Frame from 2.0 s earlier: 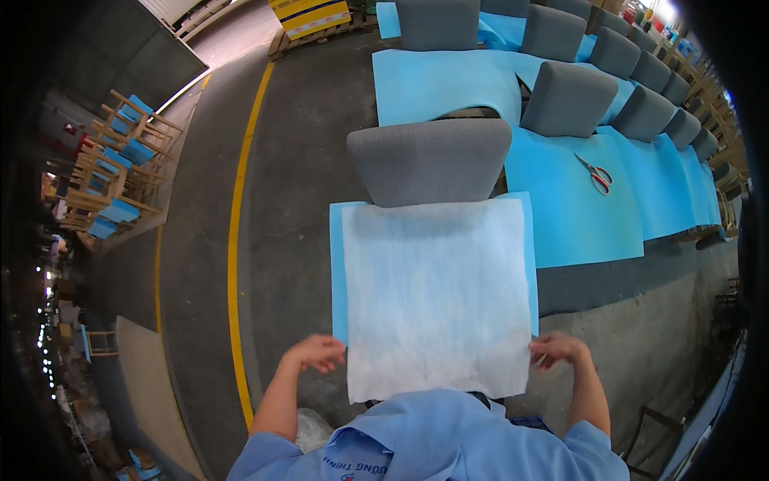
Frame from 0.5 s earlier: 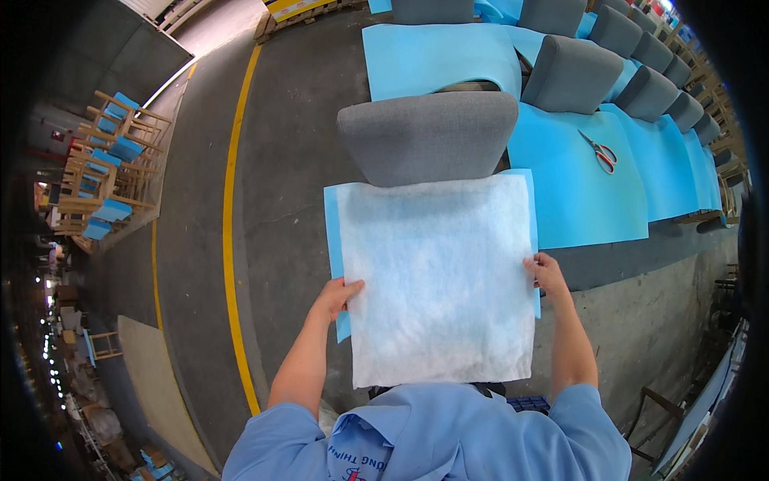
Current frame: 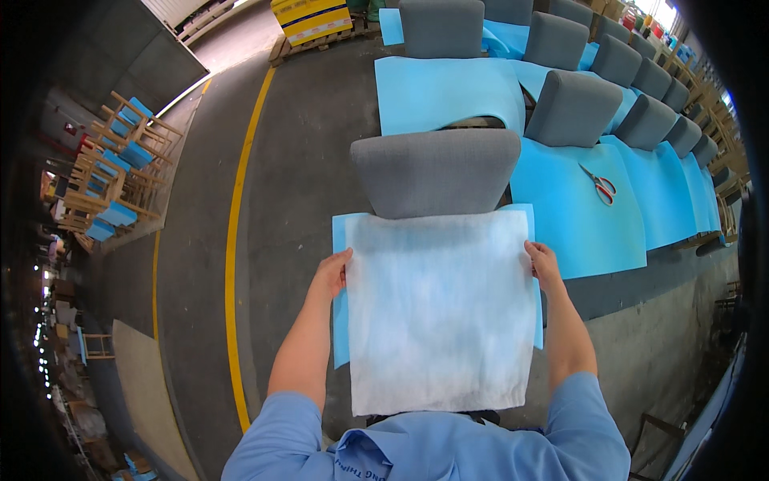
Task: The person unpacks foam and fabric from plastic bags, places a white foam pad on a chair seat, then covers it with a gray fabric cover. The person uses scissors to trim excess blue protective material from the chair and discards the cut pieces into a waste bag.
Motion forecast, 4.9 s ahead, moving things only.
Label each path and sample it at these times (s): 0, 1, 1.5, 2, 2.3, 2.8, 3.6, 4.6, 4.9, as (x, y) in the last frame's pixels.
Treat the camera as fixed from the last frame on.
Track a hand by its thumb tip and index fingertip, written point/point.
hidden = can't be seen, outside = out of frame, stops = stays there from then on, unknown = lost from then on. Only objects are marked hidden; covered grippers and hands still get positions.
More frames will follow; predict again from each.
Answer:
white foam pad: (439, 313) (441, 300) (453, 297) (443, 297) (441, 297) (441, 299) (439, 298) stops
left hand: (353, 247)/(355, 252) (346, 211)/(346, 206) (311, 236)/(308, 228) (352, 224)/(352, 218) (344, 238)/(329, 227) (363, 321)/(363, 317) (429, 242)/(434, 227) (426, 246)/(434, 225) (419, 249)/(424, 226)
right hand: (524, 240)/(526, 246) (530, 195)/(530, 194) (613, 242)/(615, 234) (529, 209)/(529, 206) (538, 225)/(547, 218) (528, 317)/(529, 316) (447, 241)/(442, 224) (441, 240)/(444, 224) (439, 246)/(444, 224)

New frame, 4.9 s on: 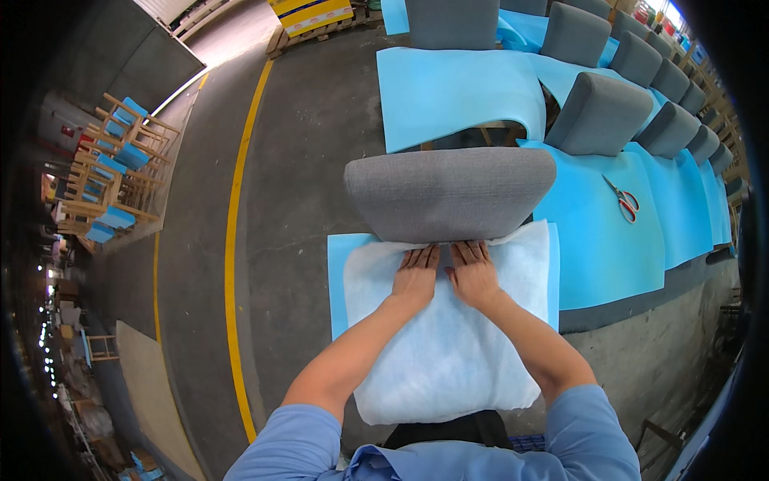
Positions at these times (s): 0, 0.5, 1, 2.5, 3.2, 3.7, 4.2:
left hand: (428, 272)/(434, 246) (436, 264)/(433, 238) (420, 268)/(422, 246) (398, 270)/(389, 246) (395, 276)/(379, 249) (361, 246)/(358, 238) (355, 241)/(354, 249)
right hand: (450, 270)/(456, 246) (442, 263)/(453, 238) (471, 259)/(482, 241) (488, 263)/(495, 245) (491, 258)/(509, 242) (527, 234)/(538, 229) (534, 241)/(536, 251)

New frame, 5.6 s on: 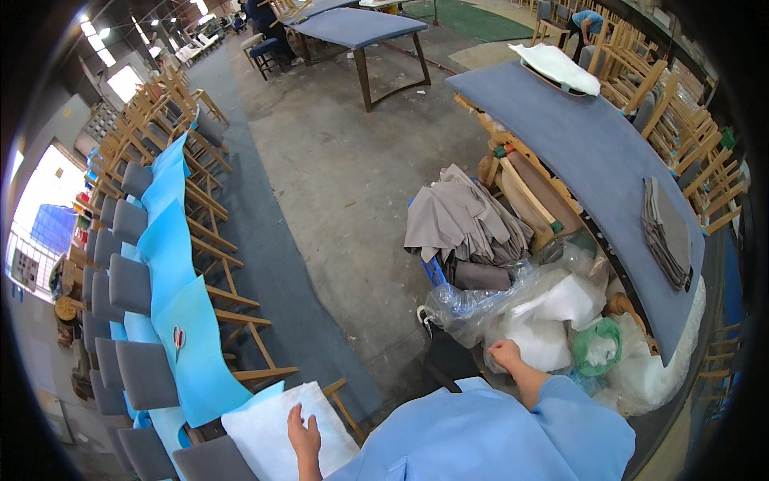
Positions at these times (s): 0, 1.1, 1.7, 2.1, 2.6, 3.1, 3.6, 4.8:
gray fabric seat cover: (442, 216) (396, 186) (292, 318) (273, 377) (219, 332) (153, 256) (318, 308) (262, 340)
left hand: (315, 418)/(301, 405) (377, 360)/(362, 357) (354, 338)/(298, 313) (288, 365)/(262, 343) (172, 346)/(156, 324) (149, 344)/(127, 321) (265, 330)/(251, 311) (306, 348)/(301, 335)
right hand: (493, 346)/(496, 348) (354, 238)/(363, 243) (324, 328)/(331, 330) (305, 368)/(291, 340) (292, 233)/(271, 233) (296, 70)/(269, 57) (416, 204)/(401, 202) (273, 314)/(276, 306)

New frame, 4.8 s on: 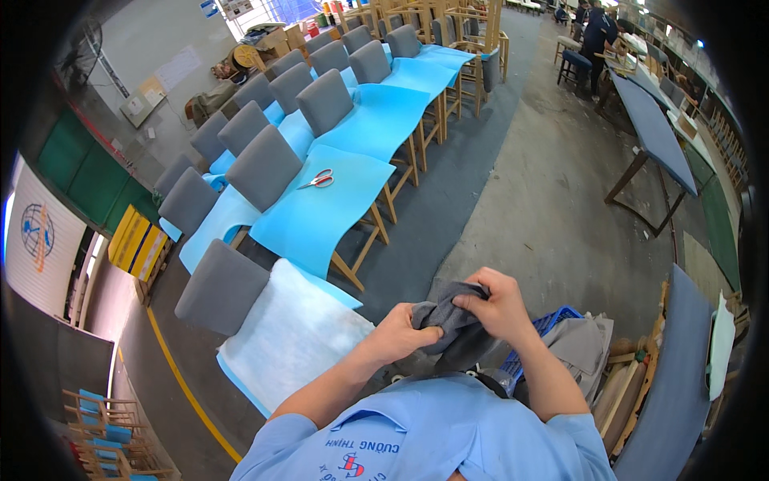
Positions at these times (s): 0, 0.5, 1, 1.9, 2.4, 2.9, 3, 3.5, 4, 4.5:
gray fabric seat cover: (454, 325) (449, 340) (432, 347) (475, 345) (445, 340) (456, 337) (457, 337) (458, 337) (460, 329) (455, 233)
left hand: (443, 339)/(448, 324) (434, 369)/(455, 347) (358, 344)/(399, 339) (431, 347)/(445, 333) (450, 334)/(447, 314) (451, 329)/(456, 318) (455, 331)/(460, 322) (454, 336)/(460, 325) (437, 318)/(457, 301) (406, 199)/(416, 171)
right hand: (458, 295)/(463, 291) (441, 303)/(443, 305) (493, 305)/(494, 305) (496, 323)/(476, 320) (472, 300)/(476, 301) (474, 301)/(487, 304) (475, 300)/(490, 304) (474, 289)/(488, 290) (449, 263)/(455, 269) (504, 306)/(477, 319)

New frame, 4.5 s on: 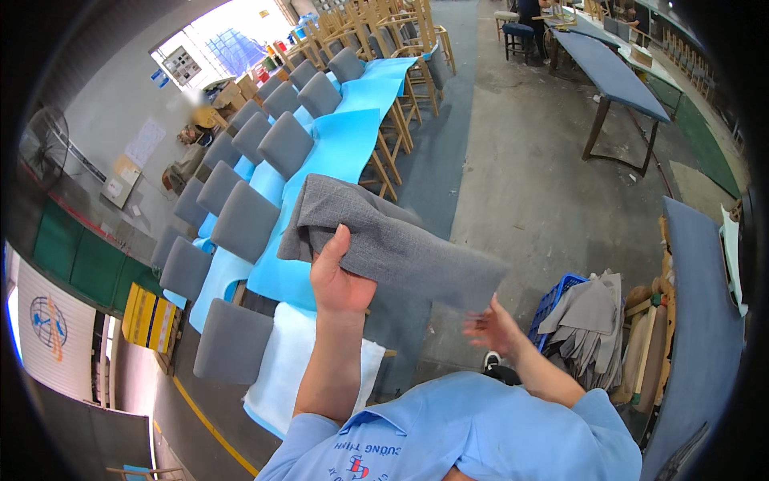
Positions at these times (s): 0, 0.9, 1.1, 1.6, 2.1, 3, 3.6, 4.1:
gray fabric seat cover: (390, 247) (419, 283) (433, 276) (417, 252) (419, 255) (172, 364) (298, 382) (305, 387)
left hand: (335, 230)/(340, 202) (301, 292)/(316, 272) (314, 282)/(327, 270) (289, 258)/(301, 240) (302, 310)/(312, 283) (135, 429)/(139, 396) (299, 446)/(303, 437) (299, 451)/(304, 449)
right hand: (488, 295)/(467, 314) (539, 239)/(517, 236) (555, 237)/(540, 232) (560, 210)/(542, 206) (566, 178)/(539, 174) (200, 231)/(189, 245) (346, 323)/(343, 333) (357, 333)/(360, 336)

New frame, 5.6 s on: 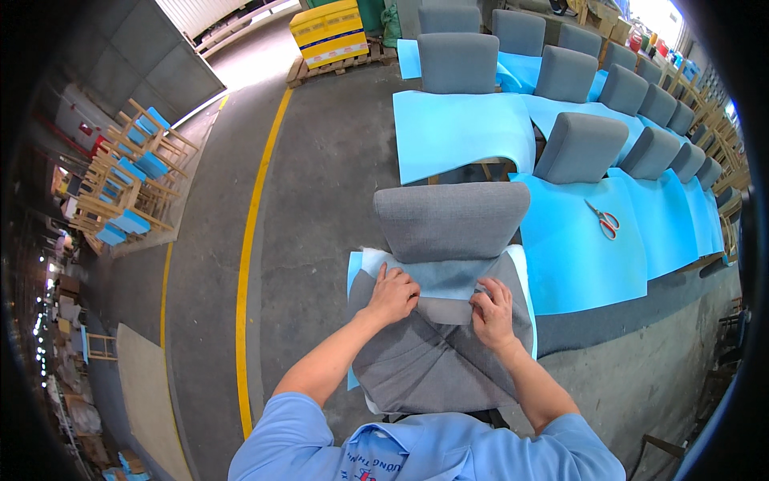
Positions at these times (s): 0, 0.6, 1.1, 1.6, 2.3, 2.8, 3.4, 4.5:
gray fabric seat cover: (440, 346) (444, 334) (447, 333) (443, 331) (443, 328) (436, 335) (441, 330) (445, 328)
left hand: (416, 294)/(416, 287) (423, 274)/(412, 274) (390, 295)/(377, 289) (366, 279)/(357, 275) (434, 298)/(431, 282) (452, 314)/(449, 288) (449, 293)/(448, 269) (441, 287)/(445, 270)
right hand: (481, 304)/(478, 299) (464, 279)/(473, 275) (490, 299)/(499, 298) (524, 278)/(531, 268) (476, 270)/(476, 261) (459, 260)/(459, 255) (503, 300)/(506, 279) (457, 279)/(455, 265)

